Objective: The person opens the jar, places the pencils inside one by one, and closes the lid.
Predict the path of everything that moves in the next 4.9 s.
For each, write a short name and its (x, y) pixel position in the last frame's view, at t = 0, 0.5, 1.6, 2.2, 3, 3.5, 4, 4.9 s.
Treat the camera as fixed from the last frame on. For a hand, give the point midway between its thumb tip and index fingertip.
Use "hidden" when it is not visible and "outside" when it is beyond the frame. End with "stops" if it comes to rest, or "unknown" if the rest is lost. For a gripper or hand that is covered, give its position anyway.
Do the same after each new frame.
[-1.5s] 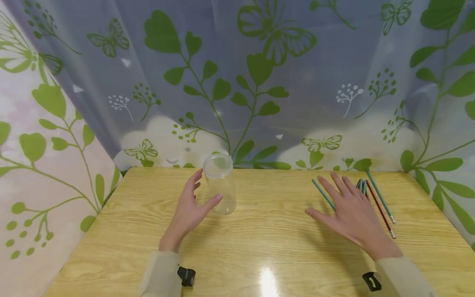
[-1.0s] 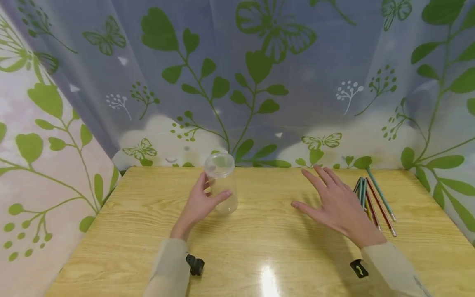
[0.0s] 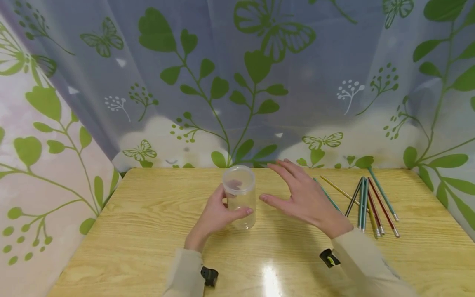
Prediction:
right hand: (264, 179) (243, 176) (232, 180) (235, 177) (240, 179) (244, 174) stops

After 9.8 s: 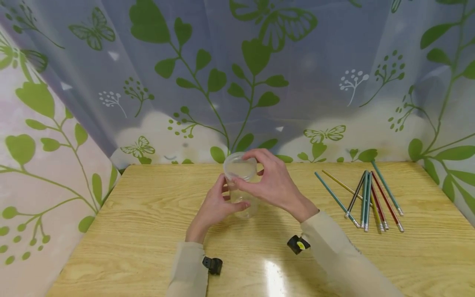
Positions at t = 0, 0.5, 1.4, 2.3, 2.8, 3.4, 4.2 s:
translucent round jar lid: (240, 166) (243, 165) (252, 173) (269, 198) (273, 220) (271, 241) (269, 246)
right hand: (239, 169) (242, 169) (253, 180) (271, 205) (274, 226) (272, 241) (270, 247)

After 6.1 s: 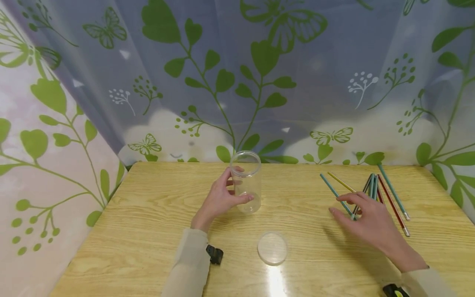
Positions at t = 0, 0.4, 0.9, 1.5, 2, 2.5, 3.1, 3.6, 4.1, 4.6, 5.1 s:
teal pencil: (375, 189) (375, 189) (375, 189) (373, 203) (375, 204) (378, 205) (381, 204) (380, 202) (378, 198) (372, 194) (368, 194)
right hand: (329, 203) (354, 192) (367, 190) (368, 190) (368, 190) (367, 192) (367, 188) (366, 183) (365, 177) (361, 173) (357, 171)

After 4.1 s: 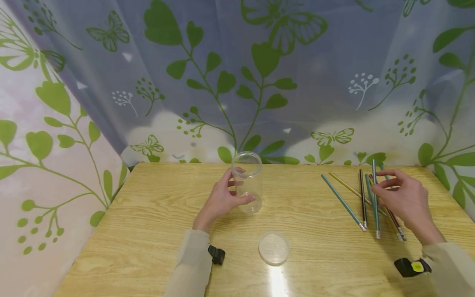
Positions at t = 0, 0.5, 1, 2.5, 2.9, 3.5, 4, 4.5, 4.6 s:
teal pencil: (376, 199) (370, 194) (362, 190) (341, 169) (329, 162) (317, 143) (307, 130) (295, 124) (291, 125)
right hand: (366, 178) (362, 173) (358, 172) (345, 148) (337, 142) (329, 125) (321, 113) (308, 106) (303, 105)

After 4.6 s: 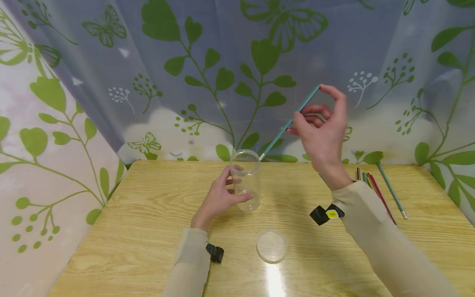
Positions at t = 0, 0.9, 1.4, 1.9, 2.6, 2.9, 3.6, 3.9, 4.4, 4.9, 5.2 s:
teal pencil: (289, 123) (266, 138) (256, 157) (251, 172) (250, 180) (246, 180) stops
right hand: (303, 104) (273, 117) (256, 134) (251, 152) (249, 161) (248, 159) (278, 164) (295, 168) (320, 172) (347, 174) (352, 178)

